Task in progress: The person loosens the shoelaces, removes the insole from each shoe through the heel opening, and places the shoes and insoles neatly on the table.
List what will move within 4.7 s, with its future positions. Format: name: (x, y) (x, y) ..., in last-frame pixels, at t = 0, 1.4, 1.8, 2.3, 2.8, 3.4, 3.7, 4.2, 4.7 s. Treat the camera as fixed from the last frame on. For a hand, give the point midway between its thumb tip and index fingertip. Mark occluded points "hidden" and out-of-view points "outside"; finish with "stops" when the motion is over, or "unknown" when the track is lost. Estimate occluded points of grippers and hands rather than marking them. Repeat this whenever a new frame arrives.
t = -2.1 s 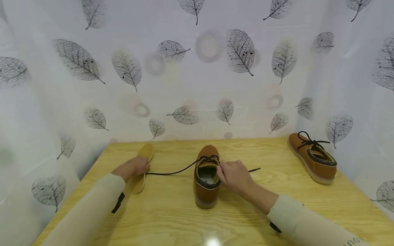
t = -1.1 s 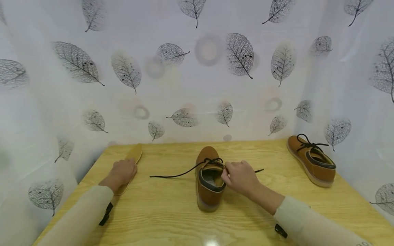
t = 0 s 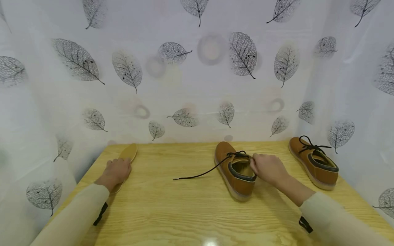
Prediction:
tan insole: (122, 165) (115, 164) (111, 163) (108, 163) stops
brown shoe with black laces: (235, 172) (264, 163) (269, 162) (284, 160) (292, 160) stops
brown shoe with black laces: (315, 163) (315, 163) (315, 163) (315, 163) (315, 163) (317, 159) (317, 159) (317, 154) (317, 141)
left hand: (128, 166) (118, 175) (113, 173) (109, 173) (107, 174) (109, 170) (109, 169) (111, 167) (117, 166)
right hand: (255, 164) (269, 169) (275, 167) (289, 165) (297, 160) (316, 162) (318, 167) (325, 163) (327, 153)

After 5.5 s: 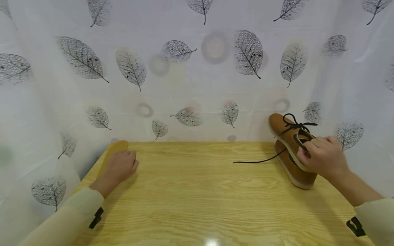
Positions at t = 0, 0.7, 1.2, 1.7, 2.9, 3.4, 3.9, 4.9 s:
brown shoe with black laces: (295, 141) (274, 150) (263, 158) (257, 161) (240, 164) (236, 164) (222, 168) (224, 175)
left hand: (132, 162) (141, 163) (146, 162) (152, 160) (176, 155) (186, 156) (198, 159) (207, 162)
right hand: (308, 152) (286, 161) (273, 167) (265, 169) (250, 171) (247, 172) (233, 174) (234, 165)

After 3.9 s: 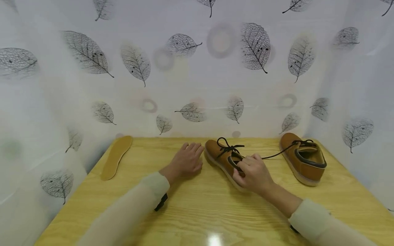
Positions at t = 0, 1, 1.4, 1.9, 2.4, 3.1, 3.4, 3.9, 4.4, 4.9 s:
brown shoe with black laces: (227, 164) (229, 171) (229, 171) (229, 170) (229, 172) (224, 174) stops
left hand: (203, 155) (211, 158) (210, 156) (212, 156) (210, 160) (208, 160) (213, 160) stops
right hand: (238, 171) (239, 161) (248, 167) (268, 167) (241, 161) (234, 165) (231, 162) stops

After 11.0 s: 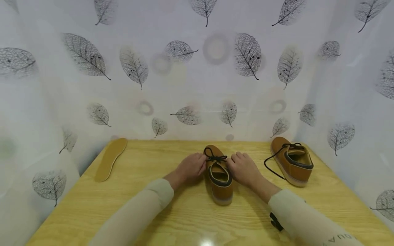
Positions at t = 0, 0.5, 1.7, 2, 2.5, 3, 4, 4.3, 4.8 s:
left hand: (205, 162) (205, 160) (193, 162) (192, 162) (189, 162) (187, 162) (183, 161) stops
right hand: (228, 163) (229, 163) (234, 165) (235, 166) (238, 167) (241, 167) (241, 167) (246, 168) (248, 167)

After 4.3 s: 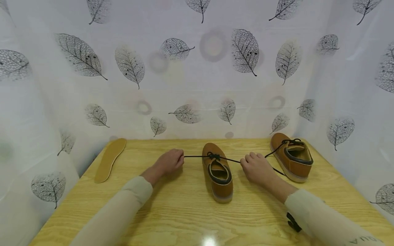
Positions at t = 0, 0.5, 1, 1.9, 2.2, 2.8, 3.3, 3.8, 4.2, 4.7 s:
left hand: (181, 159) (182, 159) (181, 159) (181, 159) (181, 159) (180, 159) (177, 159) (176, 159) (175, 160) (169, 165)
right hand: (245, 166) (247, 165) (251, 165) (255, 164) (256, 164) (259, 164) (260, 164) (262, 166) (263, 169) (266, 175)

